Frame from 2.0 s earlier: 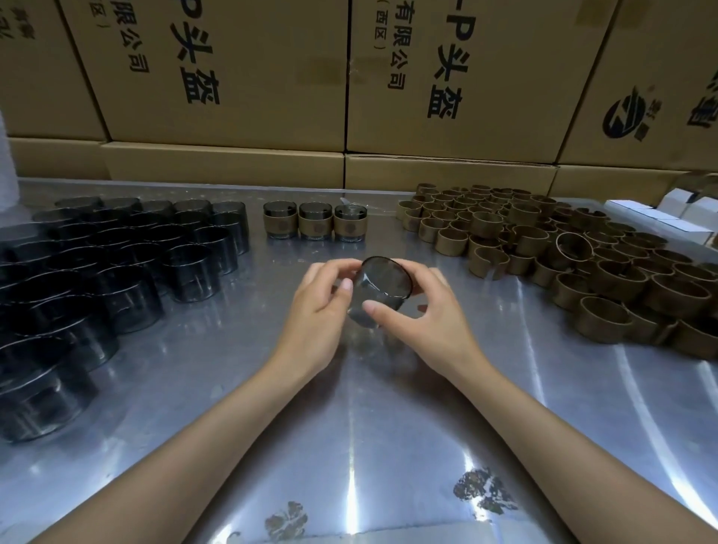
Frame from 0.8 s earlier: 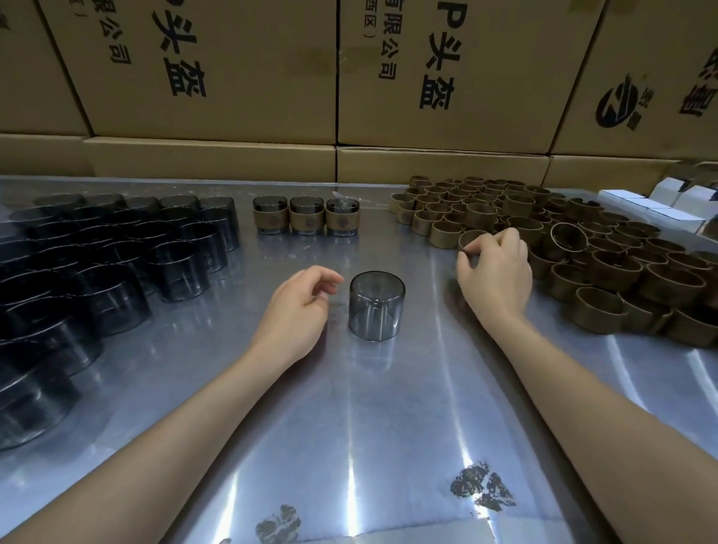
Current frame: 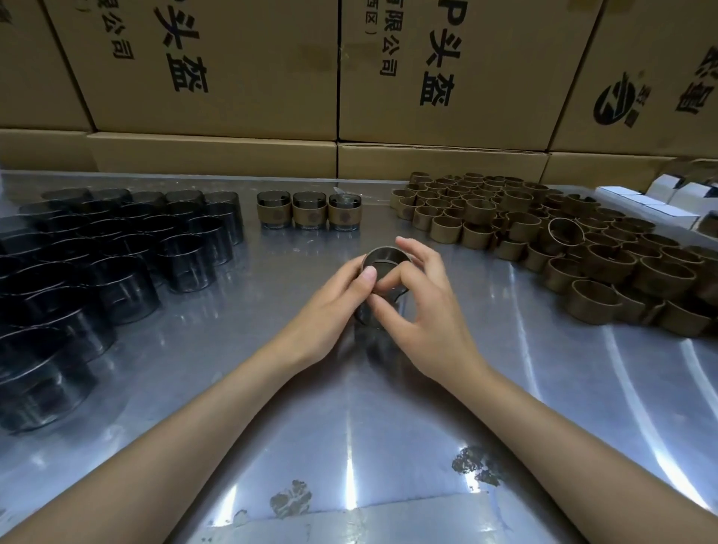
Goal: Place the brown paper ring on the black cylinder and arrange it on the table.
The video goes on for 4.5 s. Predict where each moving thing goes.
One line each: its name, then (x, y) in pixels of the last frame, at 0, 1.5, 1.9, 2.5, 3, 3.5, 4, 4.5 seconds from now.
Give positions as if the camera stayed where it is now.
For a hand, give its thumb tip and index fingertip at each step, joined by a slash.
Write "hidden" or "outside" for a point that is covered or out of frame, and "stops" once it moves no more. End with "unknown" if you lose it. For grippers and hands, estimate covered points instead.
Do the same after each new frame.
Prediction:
smoky black glass cylinder: (380, 294) (391, 280) (393, 283) (377, 282) (382, 274) (392, 276) (387, 305) (378, 307)
brown paper ring: (387, 269) (391, 245) (394, 248) (382, 255) (383, 269) (392, 286) (387, 290) (379, 311)
left hand: (375, 269)/(391, 260) (368, 242)/(390, 261) (366, 235)/(382, 251) (353, 244)/(377, 245) (355, 259)/(379, 269) (358, 270)/(397, 278) (355, 242)/(376, 284) (370, 270)/(361, 296)

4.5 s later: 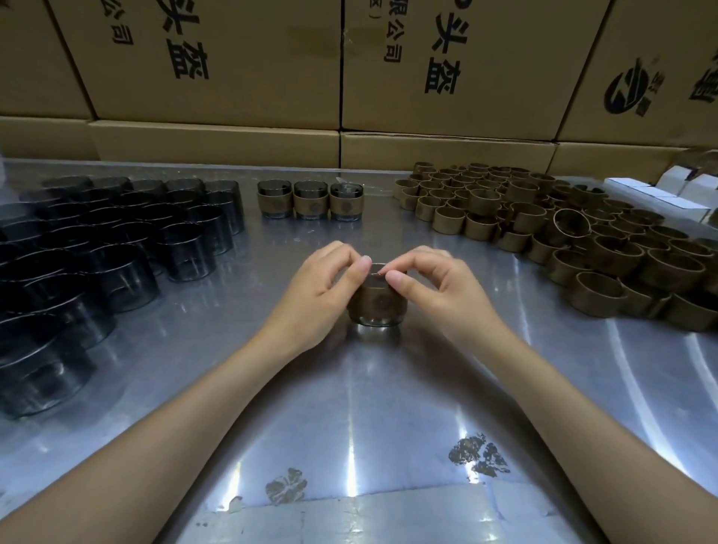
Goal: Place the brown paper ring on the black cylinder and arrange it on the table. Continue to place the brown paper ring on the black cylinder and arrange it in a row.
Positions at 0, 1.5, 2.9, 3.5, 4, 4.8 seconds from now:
smoky black glass cylinder: (377, 296) (377, 201) stops
brown paper ring: (377, 301) (376, 205) stops
smoky black glass cylinder: (186, 251) (186, 251) (175, 247) (324, 263) (378, 273) (391, 288)
left hand: (369, 259)/(360, 285) (277, 197)/(272, 188) (242, 265)/(203, 212) (346, 271)/(364, 241) (370, 273)/(375, 250) (354, 282)/(358, 272)
right hand: (385, 275)/(379, 274) (379, 219)/(388, 179) (402, 292)/(400, 280) (391, 296)/(399, 278) (377, 293)/(387, 255) (407, 248)/(426, 223)

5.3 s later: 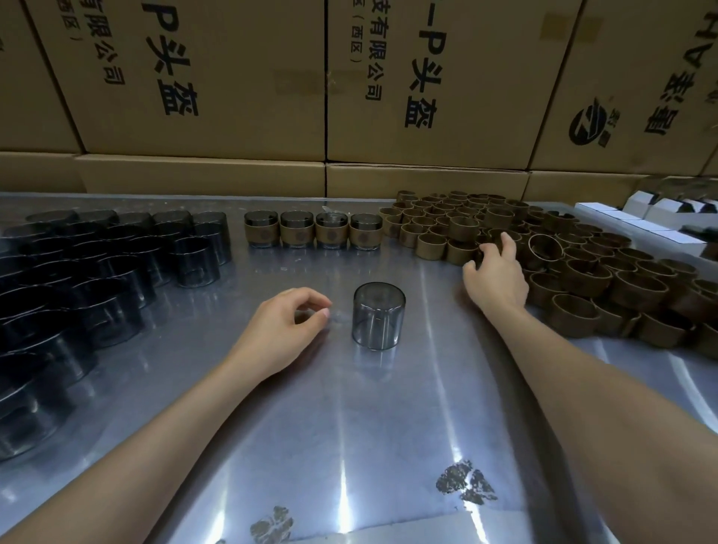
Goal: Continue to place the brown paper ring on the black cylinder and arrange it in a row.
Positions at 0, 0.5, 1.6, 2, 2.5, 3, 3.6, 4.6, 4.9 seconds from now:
smoky black glass cylinder: (378, 315) (378, 315) (378, 315) (373, 317) (372, 317) (368, 313) (368, 316) (373, 296) (385, 300)
brown paper ring: (504, 242) (495, 239) (401, 297) (411, 265) (374, 291) (374, 289) (372, 292) (371, 302) (384, 305)
left hand: (327, 307)/(333, 304) (326, 307)/(333, 306) (347, 324)/(351, 273) (379, 324)/(370, 277) (370, 294)/(382, 277) (361, 291)/(376, 285) (349, 284)/(360, 297) (350, 290)/(372, 295) (352, 303)/(385, 303)
right hand: (472, 261)/(483, 246) (476, 260)/(482, 246) (401, 308)/(408, 269) (394, 279)/(420, 255) (366, 307)/(383, 275) (388, 282)/(366, 277) (392, 282)/(367, 291) (398, 293)/(362, 308) (426, 295)/(374, 300)

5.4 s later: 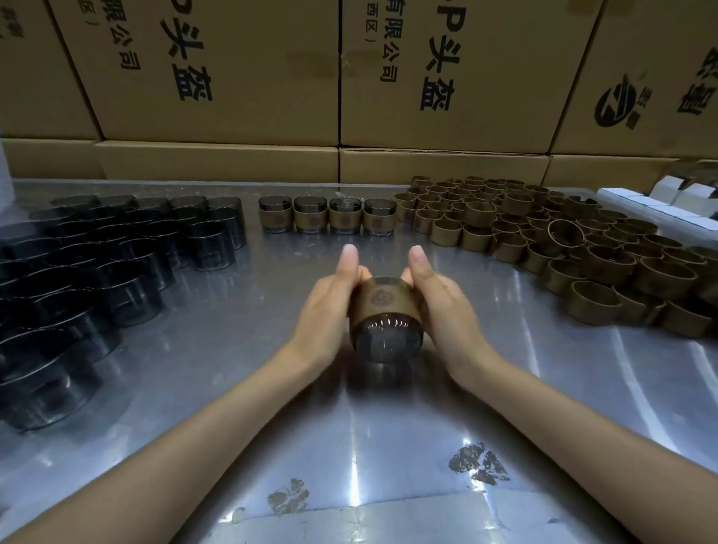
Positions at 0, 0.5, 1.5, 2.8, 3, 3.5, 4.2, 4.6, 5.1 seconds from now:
smoky black glass cylinder: (386, 321) (386, 336) (394, 255) (410, 218) stops
brown paper ring: (386, 303) (385, 322) (393, 259) (409, 222) stops
smoky black glass cylinder: (211, 245) (211, 245) (211, 245) (211, 245) (211, 245) (206, 245) (347, 282) (365, 274) (385, 287)
left hand: (359, 241)/(374, 304) (370, 263)/(375, 327) (303, 243)/(302, 239) (280, 243)/(295, 204) (279, 241)/(294, 203) (243, 251)/(221, 216) (354, 293)/(360, 255) (355, 275)/(361, 246) (373, 306)/(368, 276)
right hand: (409, 250)/(405, 302) (397, 262)/(392, 316) (386, 253)/(409, 231) (412, 216)/(434, 214) (413, 217)/(439, 213) (420, 253)/(432, 236) (357, 310)/(373, 277) (361, 283)/(377, 250) (362, 286)/(390, 236)

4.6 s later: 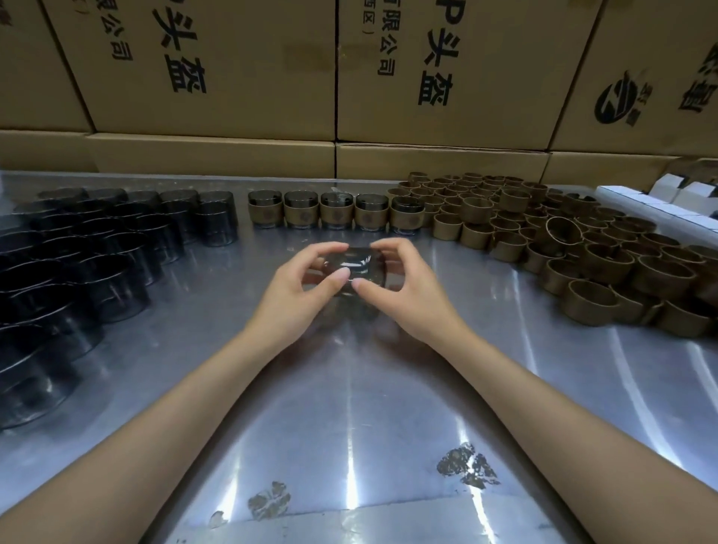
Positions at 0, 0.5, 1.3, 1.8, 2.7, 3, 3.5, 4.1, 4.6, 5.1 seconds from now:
smoky black glass cylinder: (356, 270) (376, 285) (376, 286) (376, 286) (369, 290) (364, 287) (362, 285) (367, 275) (361, 272) (358, 267)
brown paper ring: (560, 275) (560, 275) (492, 271) (460, 271) (383, 262) (367, 258) (363, 253) (366, 239) (360, 245) (360, 245)
left hand: (346, 271)/(352, 242) (364, 303)/(360, 273) (366, 306)/(360, 280) (366, 304)/(358, 278) (369, 265)/(384, 256) (348, 248)/(375, 251) (354, 250)/(369, 250) (347, 230)/(364, 244) (336, 240)/(358, 241) (342, 242)/(368, 271)
right hand: (352, 280)/(369, 246) (353, 283)/(383, 232) (456, 273)/(474, 261) (441, 280)/(467, 240) (349, 274)/(381, 239) (376, 259)/(357, 241) (372, 247)/(372, 253) (386, 235)/(365, 251) (379, 237)/(356, 241) (378, 253)/(349, 264)

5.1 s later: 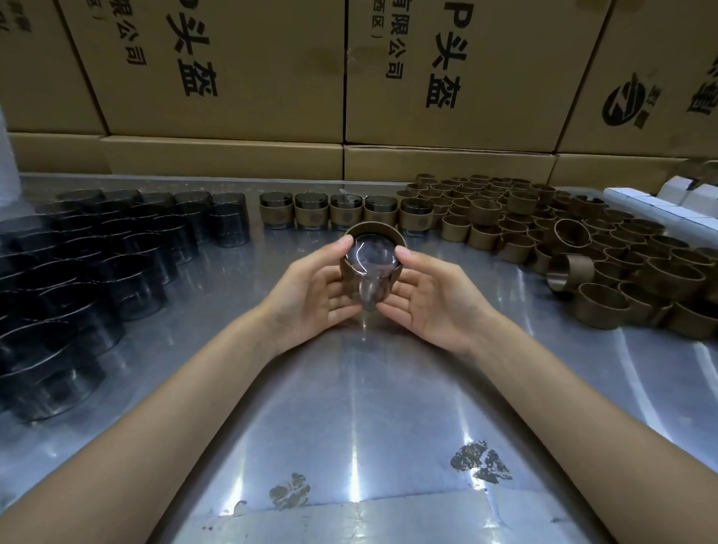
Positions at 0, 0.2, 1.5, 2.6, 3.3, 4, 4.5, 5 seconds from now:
smoky black glass cylinder: (371, 267) (371, 269) (363, 288) (275, 222) stops
brown paper ring: (374, 246) (372, 253) (363, 291) (275, 227) stops
smoky black glass cylinder: (229, 224) (229, 224) (229, 224) (229, 224) (229, 224) (238, 241) (352, 271) (381, 264)
left hand: (356, 243)/(380, 272) (350, 246)/(383, 263) (381, 299)/(358, 278) (291, 228)/(257, 212) (288, 225)/(248, 198) (256, 243)/(239, 235) (368, 275)/(362, 272) (356, 263)/(351, 234)
right hand: (392, 254)/(362, 264) (396, 259)/(367, 261) (367, 286)/(376, 277) (361, 290)/(361, 263) (361, 292)/(358, 268) (361, 291)/(360, 268) (354, 304)/(365, 266) (369, 271)/(394, 236)

